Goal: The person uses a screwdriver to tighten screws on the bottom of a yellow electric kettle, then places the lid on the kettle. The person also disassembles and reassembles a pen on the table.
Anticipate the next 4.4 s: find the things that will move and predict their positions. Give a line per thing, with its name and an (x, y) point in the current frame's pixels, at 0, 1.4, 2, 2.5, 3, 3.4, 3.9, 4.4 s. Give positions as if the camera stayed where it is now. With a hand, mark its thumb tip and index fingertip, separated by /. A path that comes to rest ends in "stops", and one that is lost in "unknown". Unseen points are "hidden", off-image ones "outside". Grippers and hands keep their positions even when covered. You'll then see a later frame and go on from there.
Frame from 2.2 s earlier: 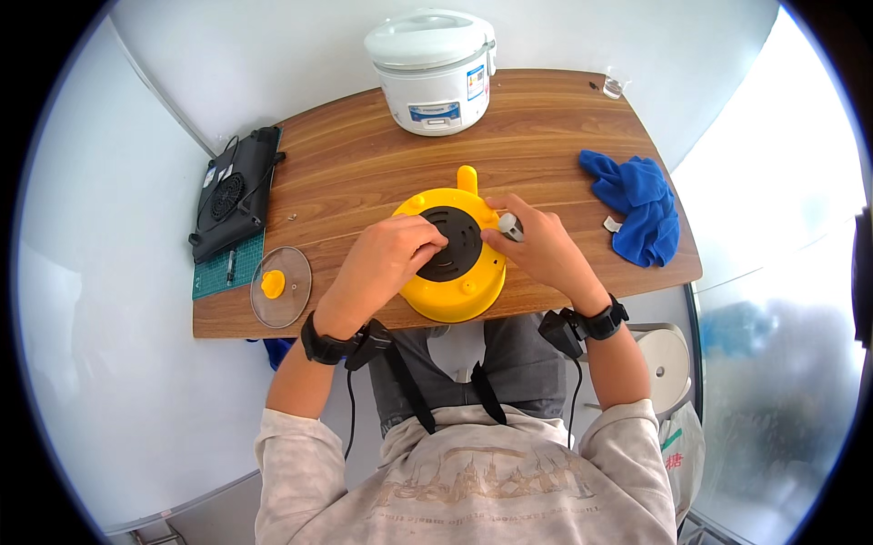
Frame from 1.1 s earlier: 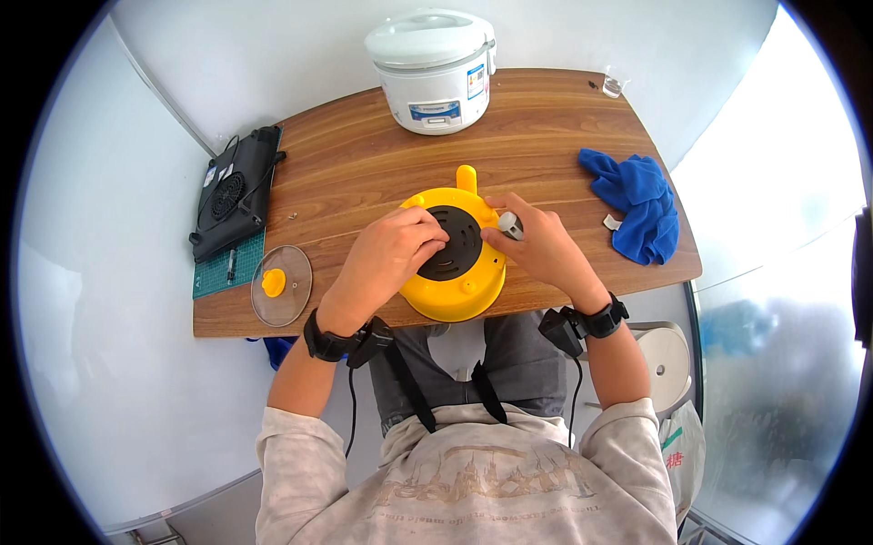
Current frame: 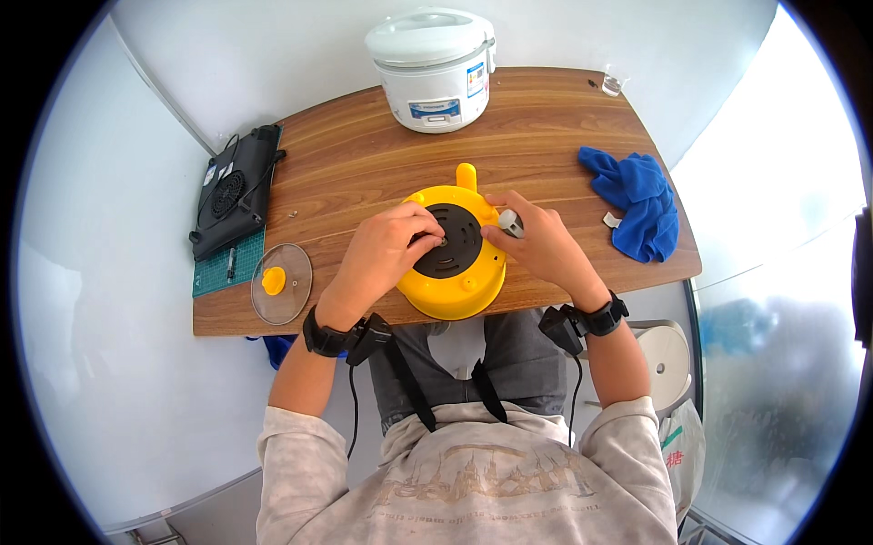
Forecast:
grey and white screwdriver: (510, 223) (526, 220) (529, 151) (472, 171) (472, 175) (468, 171) (462, 166) (464, 156)
right hand: (484, 232)/(494, 205) (498, 227)/(513, 201) (515, 170)/(521, 109) (478, 187)/(463, 137) (471, 185)/(464, 140) (461, 181)/(461, 136) (445, 179)/(468, 133) (440, 172)/(471, 119)

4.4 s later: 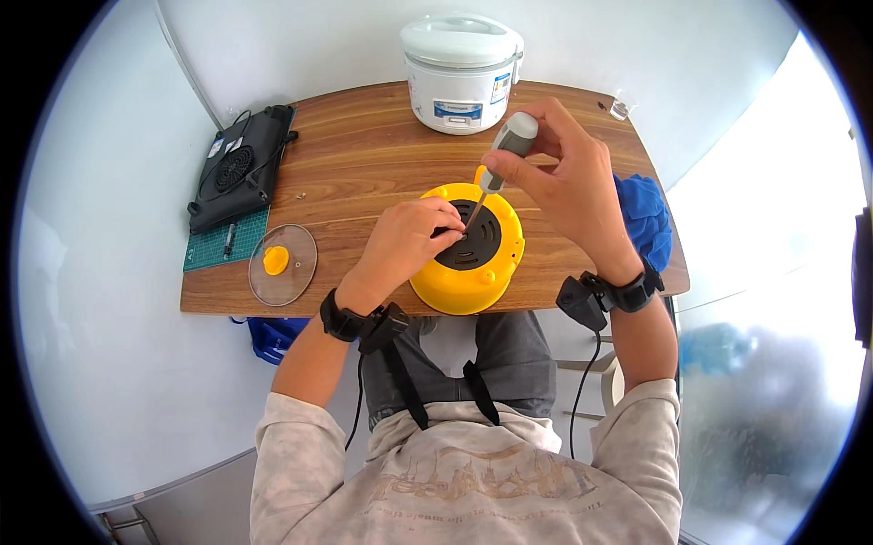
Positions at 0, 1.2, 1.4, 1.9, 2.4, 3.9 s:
grey and white screwdriver: (505, 154) (503, 163) (506, 162) (496, 168) (482, 167) (471, 177)
right hand: (483, 165)/(514, 122) (483, 176)/(510, 127) (485, 176)/(513, 127) (479, 182)/(504, 129) (491, 154)/(479, 113) (439, 183)/(473, 136)

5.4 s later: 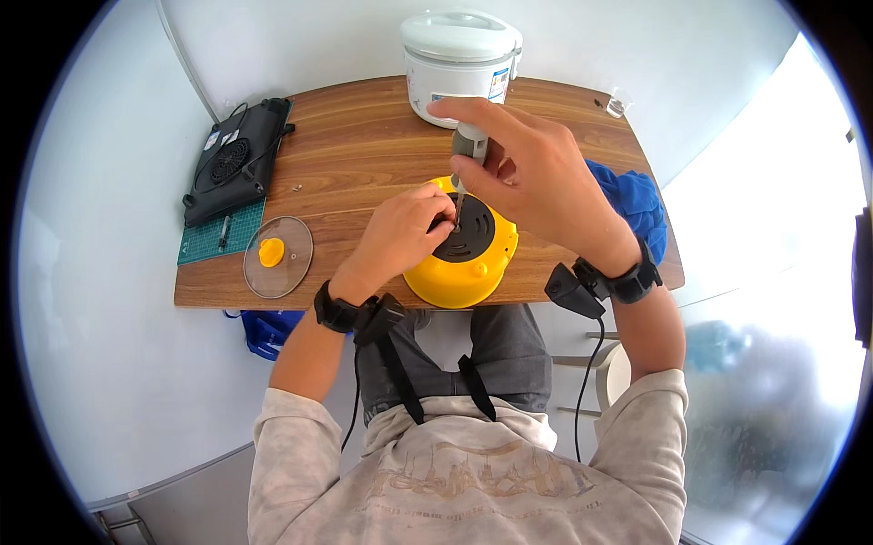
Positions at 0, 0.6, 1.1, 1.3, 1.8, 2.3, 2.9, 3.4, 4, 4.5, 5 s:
grey and white screwdriver: (467, 157) (463, 160) (460, 154) (460, 158) (463, 153) (468, 162) (464, 164) (473, 173) (482, 174) stops
right hand: (467, 164)/(446, 118) (474, 166)/(439, 117) (443, 158)/(453, 119) (445, 157)/(452, 118) (450, 153)/(455, 113) (442, 174)/(472, 130) (437, 173)/(462, 131) (458, 166)/(463, 151) (469, 160)/(473, 146) (470, 155)/(471, 144) (471, 165)/(475, 150)

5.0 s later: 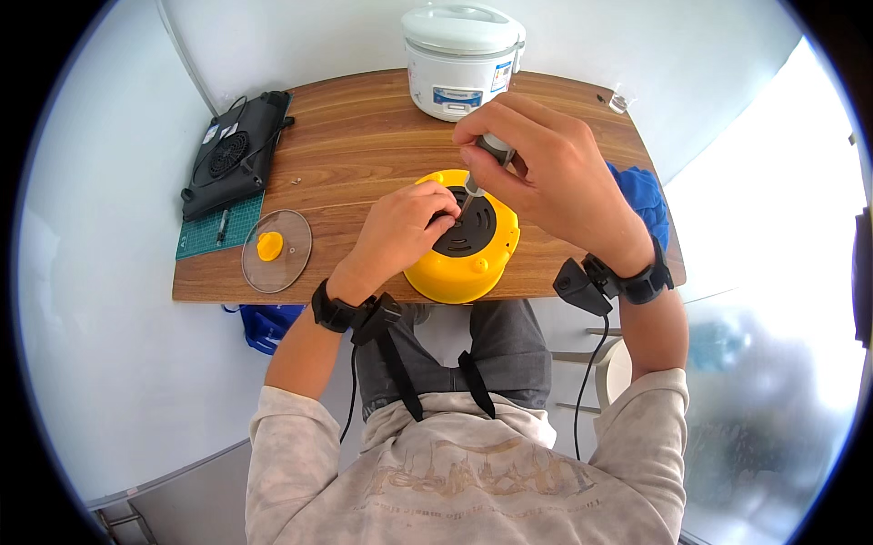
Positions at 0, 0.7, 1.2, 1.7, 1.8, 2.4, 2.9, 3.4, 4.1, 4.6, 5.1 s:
grey and white screwdriver: (483, 168) (485, 160) (467, 156) (480, 153) (487, 158) (482, 158) (474, 156) (463, 157) (466, 152) (474, 156) (455, 159)
right hand: (473, 157)/(477, 142) (476, 154)/(480, 137) (486, 147)/(455, 111) (460, 152)/(498, 124) (455, 155)/(505, 122) (456, 142)/(466, 111) (464, 130)/(494, 121) (458, 158)/(466, 114) (439, 157)/(464, 130) (439, 130)/(508, 127) (448, 157)/(449, 118)

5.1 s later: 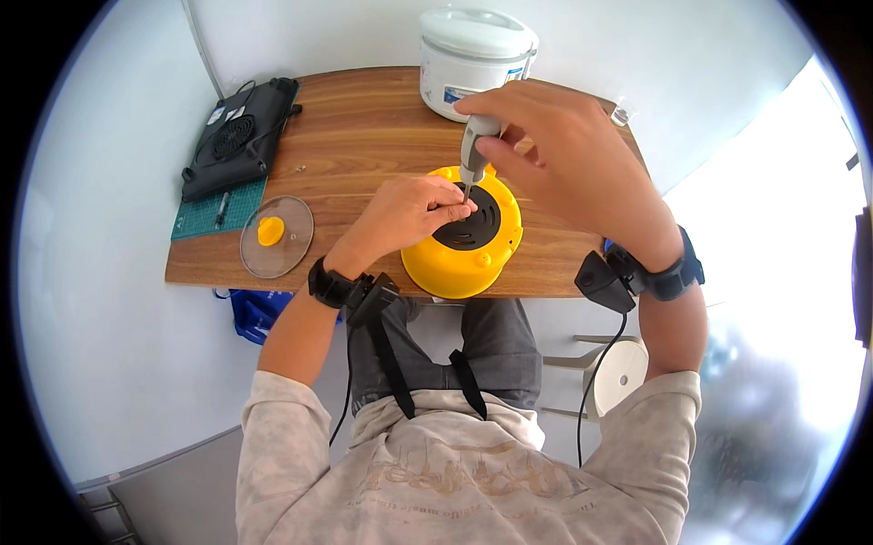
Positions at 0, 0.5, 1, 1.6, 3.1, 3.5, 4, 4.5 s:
grey and white screwdriver: (476, 153) (487, 153) (481, 153) (488, 161) (495, 161) (488, 154) (480, 148) (473, 156)
right hand: (470, 150)/(473, 114) (454, 129)/(508, 120) (479, 140)/(494, 129) (459, 144)/(499, 127) (479, 132)/(529, 136) (459, 117)/(530, 127) (451, 111)/(509, 121) (467, 142)/(471, 126)

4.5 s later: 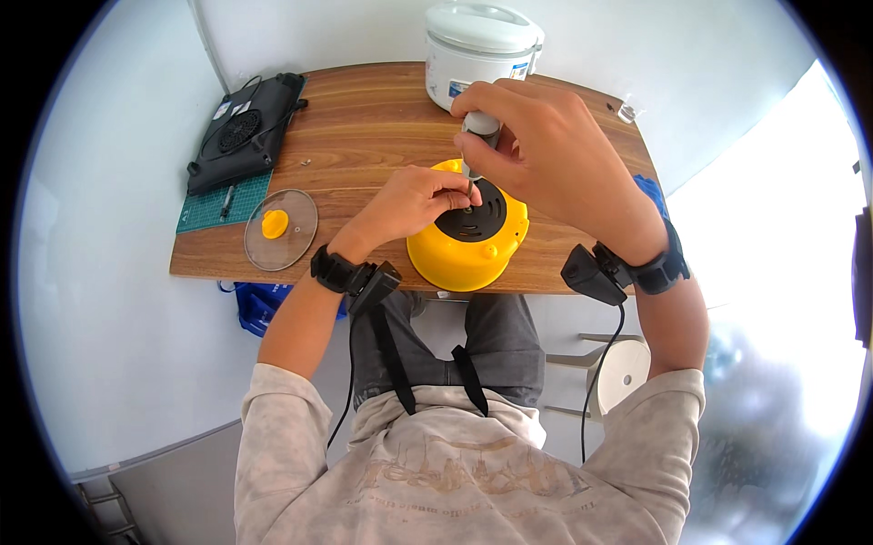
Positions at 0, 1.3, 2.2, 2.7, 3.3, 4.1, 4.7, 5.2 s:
grey and white screwdriver: (476, 149) (493, 158) (483, 155) (488, 148) (495, 146) (495, 144) (488, 144) (492, 154)
right hand: (470, 134)/(475, 119) (449, 143)/(503, 122) (454, 140)/(500, 118) (467, 139)/(507, 117) (487, 139)/(503, 104) (498, 127)/(510, 103) (481, 128)/(507, 112) (470, 130)/(530, 127)

